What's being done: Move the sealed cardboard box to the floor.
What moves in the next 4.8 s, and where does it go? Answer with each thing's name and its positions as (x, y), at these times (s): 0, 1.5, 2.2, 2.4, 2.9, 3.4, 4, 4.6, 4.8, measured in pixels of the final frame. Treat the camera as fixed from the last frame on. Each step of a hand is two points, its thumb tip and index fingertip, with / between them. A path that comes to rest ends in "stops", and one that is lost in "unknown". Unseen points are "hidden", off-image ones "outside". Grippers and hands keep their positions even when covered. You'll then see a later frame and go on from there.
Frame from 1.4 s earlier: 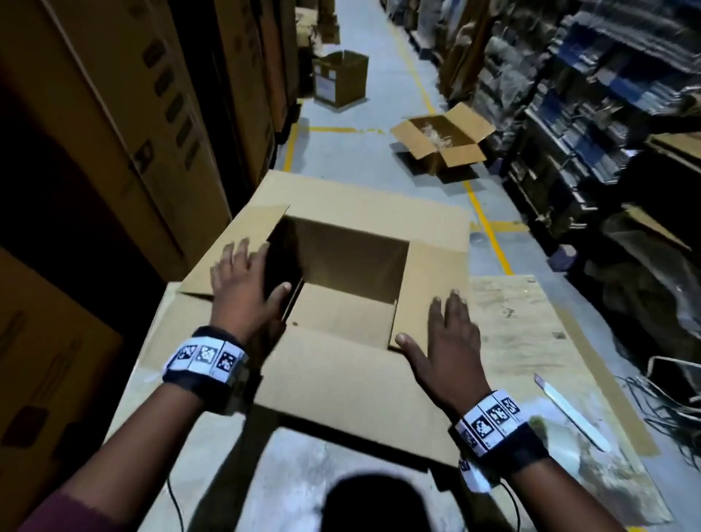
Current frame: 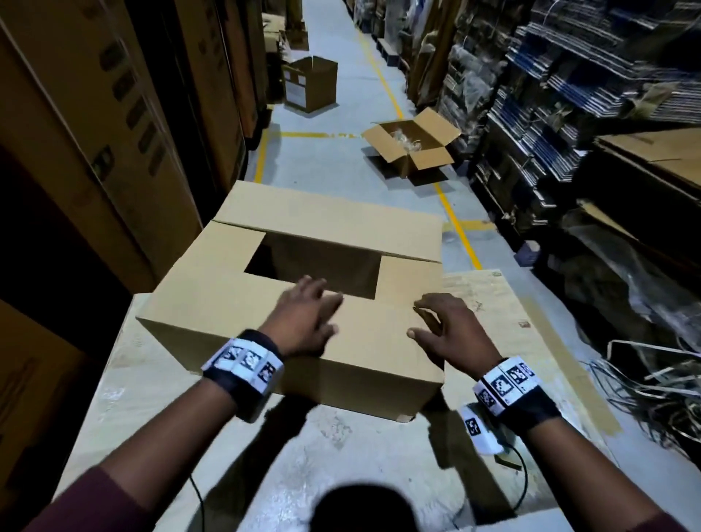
small closed cardboard box: (312, 302) (355, 276) (391, 246) (439, 234) (623, 255) (632, 237) (581, 217) (471, 235) (451, 243)
left hand: (334, 325)/(339, 292) (320, 366)/(354, 315) (393, 314)/(405, 264) (482, 313)/(501, 260) outside outside (659, 221)/(664, 193) (494, 240)/(497, 223) (470, 248)/(473, 234)
right hand: (413, 338)/(417, 309) (424, 347)/(427, 301) (466, 314)/(470, 252) (548, 312)/(559, 248) outside outside (692, 219)/(683, 188) (516, 239)/(512, 220) (490, 248)/(487, 231)

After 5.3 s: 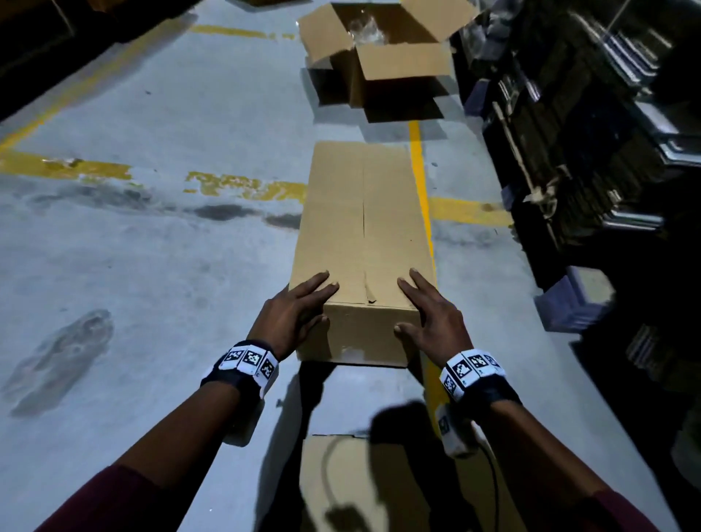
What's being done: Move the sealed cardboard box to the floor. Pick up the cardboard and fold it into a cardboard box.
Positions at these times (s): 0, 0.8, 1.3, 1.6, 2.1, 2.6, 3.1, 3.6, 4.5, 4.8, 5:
large cardboard box with torn flaps: (405, 488) (405, 488) outside outside outside outside hidden hidden hidden hidden hidden
left hand: (320, 318)/(336, 287) (337, 476)/(337, 422) (333, 511)/(316, 453) (331, 516)/(314, 456) outside/(305, 477) unknown
right hand: (399, 331)/(399, 282) (363, 457)/(358, 403) (345, 485)/(361, 429) (340, 489)/(360, 425) (346, 506)/(363, 465) unknown

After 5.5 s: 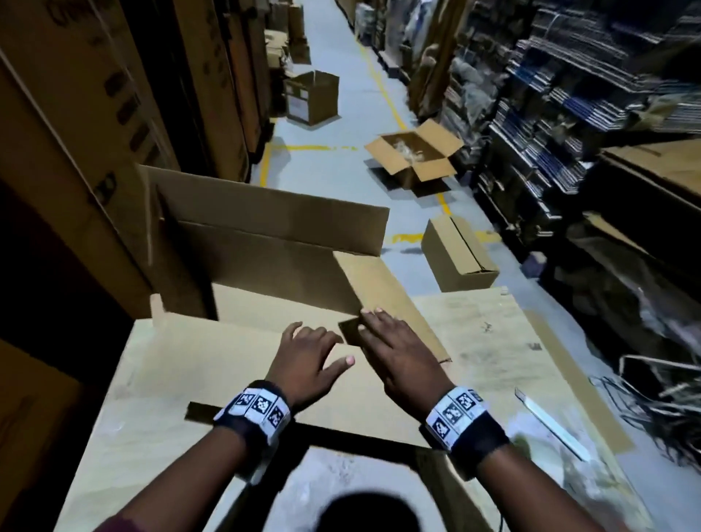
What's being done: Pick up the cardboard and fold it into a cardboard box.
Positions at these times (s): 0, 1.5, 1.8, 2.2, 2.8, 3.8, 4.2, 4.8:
large cardboard box with torn flaps: (279, 313) (283, 359) (285, 351) (298, 353) (320, 347) (339, 342) (328, 341) (322, 336)
left hand: (353, 359)/(341, 349) (391, 429)/(392, 405) (382, 419)/(384, 403) (385, 410)/(388, 398) (165, 405)/(86, 374) (226, 401)/(218, 384) (173, 368)/(192, 336) (318, 374)/(307, 343)
right hand: (383, 360)/(359, 329) (405, 388)/(392, 368) (404, 377)/(398, 367) (408, 367)/(400, 335) (358, 448)/(351, 375) (342, 394)/(352, 371) (341, 409)/(348, 355) (352, 346)/(345, 291)

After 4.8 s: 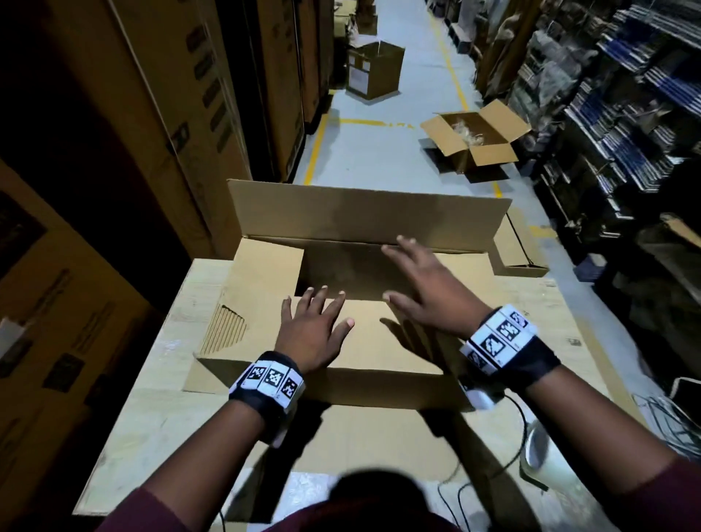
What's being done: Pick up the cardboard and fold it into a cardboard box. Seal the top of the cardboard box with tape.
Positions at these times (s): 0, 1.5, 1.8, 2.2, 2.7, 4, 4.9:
large cardboard box with torn flaps: (356, 302) (356, 320) (355, 325) stops
roll of clear tape: (548, 461) (548, 461) (548, 461) (548, 461) (576, 460) (548, 331) (244, 287)
left hand: (350, 319)/(343, 293) (405, 316)/(389, 252) (411, 320)/(404, 276) (526, 361)/(526, 343) (558, 426)/(535, 446) (471, 304)/(466, 313) (199, 299)/(197, 314)
right hand: (384, 295)/(385, 245) (459, 318)/(472, 288) (472, 317)/(483, 292) (554, 397)/(579, 381) (550, 434)/(563, 424) (554, 349)/(554, 309) (259, 303)/(258, 268)

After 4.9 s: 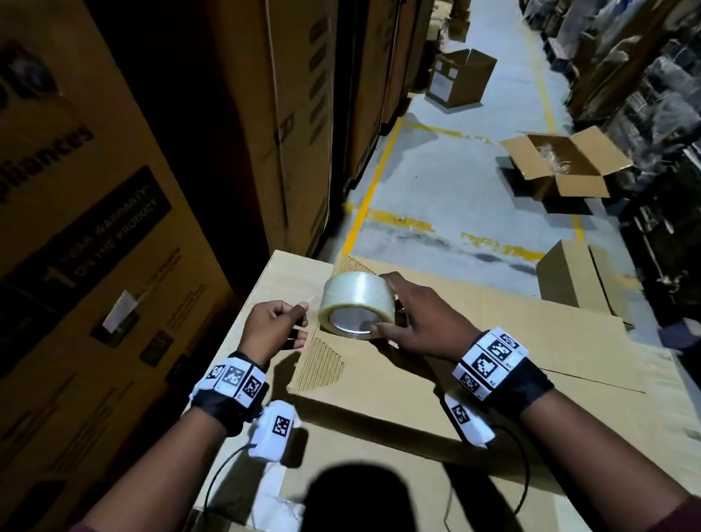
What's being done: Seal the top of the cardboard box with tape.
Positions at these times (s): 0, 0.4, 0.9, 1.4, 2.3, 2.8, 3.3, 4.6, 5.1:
large cardboard box with torn flaps: (466, 367) (466, 367) (468, 358) (469, 353) (475, 363) (474, 368) (488, 374) (488, 378) (489, 380)
roll of clear tape: (357, 306) (356, 305) (362, 307) (360, 305) (368, 308) (419, 321) (449, 331) outside outside
left hand: (303, 305)/(299, 321) (311, 316)/(313, 331) (317, 302)/(316, 306) (313, 307)/(314, 313) (335, 323)/(329, 296) (367, 361)/(331, 302) (379, 356)/(349, 300) (406, 356)/(367, 301) (406, 356)/(367, 302)
right hand: (373, 327)/(374, 288) (375, 324)/(373, 285) (381, 329)/(383, 290) (376, 325)/(391, 296) (379, 328)/(393, 301) (423, 340)/(428, 308) (448, 311)/(458, 331) (691, 372)/outside (667, 357)/outside

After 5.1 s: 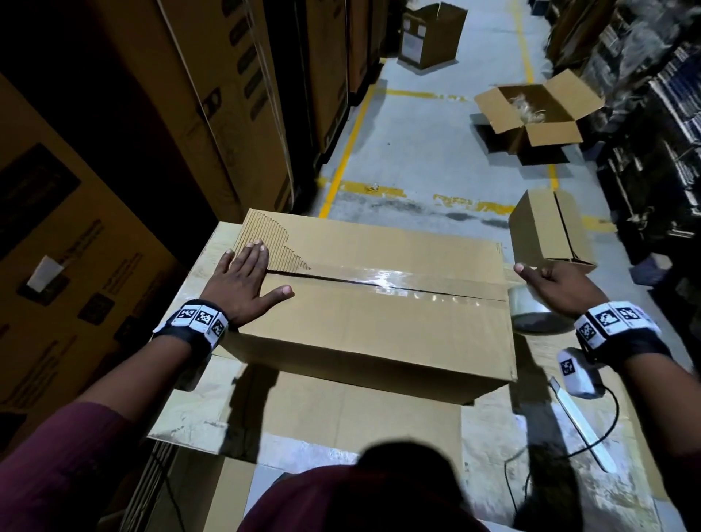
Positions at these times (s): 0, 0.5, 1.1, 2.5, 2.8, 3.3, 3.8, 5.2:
large cardboard box with torn flaps: (372, 304) (364, 302) (377, 298) (383, 310) (379, 308) (380, 306) (409, 304) (409, 304)
roll of clear tape: (540, 309) (531, 310) (530, 311) (523, 337) (523, 337) (518, 332) (585, 316) (584, 322)
white utility knife: (583, 426) (583, 426) (583, 426) (591, 413) (592, 418) (573, 360) (641, 347) (577, 312)
left hand: (288, 287)/(263, 248) (328, 309)/(311, 264) (479, 344)/(473, 307) (497, 298)/(504, 274) (497, 299)/(503, 280) (513, 300)/(518, 291) (550, 308)/(559, 303) (557, 312)/(562, 316)
right hand: (516, 264)/(552, 291) (521, 262)/(542, 296) (538, 262)/(526, 275) (562, 425)/(587, 433) (560, 416)/(571, 430) (533, 324)/(526, 340) (587, 317)/(610, 319) (567, 353)/(563, 334)

